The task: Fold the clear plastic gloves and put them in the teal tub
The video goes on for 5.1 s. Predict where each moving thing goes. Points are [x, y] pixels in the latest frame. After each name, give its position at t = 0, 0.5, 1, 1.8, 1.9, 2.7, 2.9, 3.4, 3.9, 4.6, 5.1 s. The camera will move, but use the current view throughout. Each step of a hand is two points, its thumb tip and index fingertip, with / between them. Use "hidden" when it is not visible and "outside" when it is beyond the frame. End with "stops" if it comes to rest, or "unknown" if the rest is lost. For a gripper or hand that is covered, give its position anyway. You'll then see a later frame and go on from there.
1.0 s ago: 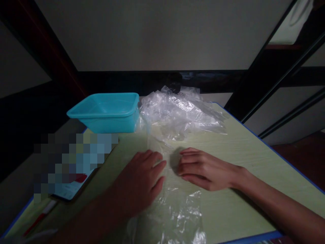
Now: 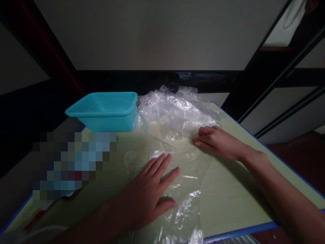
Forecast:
clear plastic glove: [170, 190] [182, 200] [184, 197] [178, 191] [178, 188] [189, 196] [187, 194] [188, 191] stops
left hand: [172, 203]/[181, 172] outside/[201, 207] outside/[197, 203] [175, 214]/[182, 180] [174, 206]/[180, 175] [187, 230]/[194, 187] [172, 187]/[178, 165] [171, 189]/[168, 158] [171, 184]/[159, 149] [168, 184]/[172, 160] [170, 184]/[174, 160]
right hand: [195, 143]/[191, 144] [184, 139]/[179, 121] [191, 173]/[175, 139] [191, 148]/[183, 148] [193, 147]/[186, 146] [175, 161]/[167, 149] [176, 161]/[167, 146] [178, 162]/[169, 142] [179, 155]/[175, 136] [180, 144]/[181, 143] [180, 140]/[183, 137]

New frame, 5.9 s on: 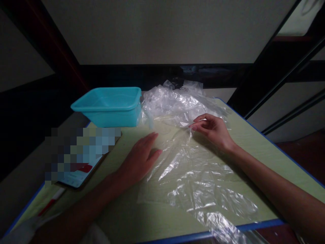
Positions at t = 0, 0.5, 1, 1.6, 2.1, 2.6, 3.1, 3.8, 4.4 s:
clear plastic glove: [193, 173] [191, 171] [190, 172] [190, 176] [188, 175] [189, 175] [182, 172] [182, 170] [181, 166]
left hand: [160, 149]/[158, 135] [154, 145]/[155, 145] [149, 142]/[151, 144] [139, 146]/[150, 147] [170, 171]/[169, 147] [166, 172]/[166, 147] [161, 167]/[160, 144] [176, 193]/[184, 199] [178, 191]/[188, 182]
right hand: [192, 126]/[195, 123] [193, 123]/[199, 120] [195, 130]/[198, 125] [200, 157]/[193, 149] [182, 176]/[170, 143] [188, 175]/[175, 143] [190, 167]/[177, 151] [221, 216]/[225, 224] [203, 174]/[202, 181]

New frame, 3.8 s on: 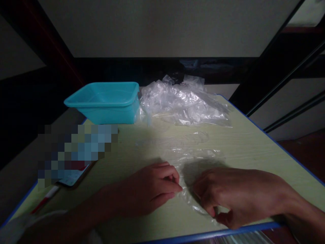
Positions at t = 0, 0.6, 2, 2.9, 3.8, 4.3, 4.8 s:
clear plastic glove: [180, 169] [179, 165] [178, 165] [178, 165] [178, 166] [176, 170] [180, 181]
left hand: [173, 193]/[181, 200] [176, 191]/[186, 182] [184, 224]/[195, 185] [182, 235]/[197, 190] [167, 177]/[177, 160] [180, 211]/[188, 182] outside/[206, 205]
right hand: [219, 217]/[223, 225] [201, 174]/[200, 181] [188, 145]/[187, 147] [186, 146]/[183, 144] [187, 143]/[183, 144] [184, 145]/[179, 142] [182, 157]/[167, 152]

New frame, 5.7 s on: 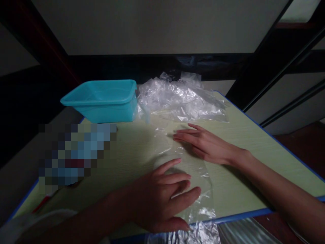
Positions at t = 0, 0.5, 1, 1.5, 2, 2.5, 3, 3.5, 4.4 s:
left hand: [196, 232]/[199, 193] [167, 168]/[177, 160] [145, 167]/[157, 166] [147, 172]/[158, 170] [146, 173]/[158, 170] [138, 175]/[159, 169] [154, 182]/[162, 169] [153, 181]/[162, 169] [156, 178]/[162, 176]
right hand: [192, 146]/[173, 138] [190, 144]/[172, 135] [226, 181]/[204, 177] [210, 237]/[194, 199] [203, 232]/[187, 204] [211, 230]/[191, 201] [216, 212]/[193, 192] [198, 234]/[184, 219] [218, 226]/[199, 217]

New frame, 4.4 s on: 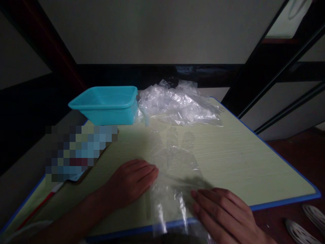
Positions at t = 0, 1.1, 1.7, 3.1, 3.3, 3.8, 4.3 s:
clear plastic glove: [176, 180] [177, 177] [177, 168] [172, 152] stops
left hand: [154, 176]/[159, 174] [152, 177]/[160, 175] [152, 166]/[158, 172] [155, 154]/[154, 145] [155, 155]/[153, 142] [157, 161]/[154, 143] [154, 157]/[151, 143]
right hand: [207, 218]/[191, 211] [207, 188]/[192, 181] [201, 166]/[198, 172] [184, 148]/[188, 145] [187, 151]/[188, 141] [189, 154]/[186, 142] [191, 148]/[188, 143]

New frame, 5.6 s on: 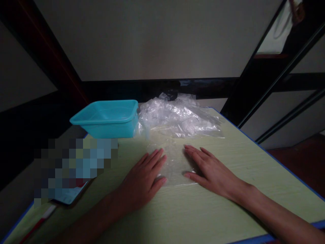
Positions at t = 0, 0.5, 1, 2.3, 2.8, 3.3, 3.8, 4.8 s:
clear plastic glove: [173, 165] [172, 164] [171, 165] [170, 167] [171, 167] [170, 167] [170, 163] [167, 160]
left hand: [162, 177]/[168, 159] [155, 172]/[163, 159] [157, 178]/[164, 159] [173, 232]/[182, 183] [173, 223]/[180, 181] [172, 218]/[178, 178] [172, 208]/[176, 170] [174, 224]/[177, 173]
right hand: [184, 174]/[182, 150] [186, 171]/[184, 148] [187, 179]/[176, 156] [195, 187]/[181, 170] [192, 180]/[181, 163] [192, 182]/[180, 166] [192, 180]/[180, 165] [191, 203]/[175, 172]

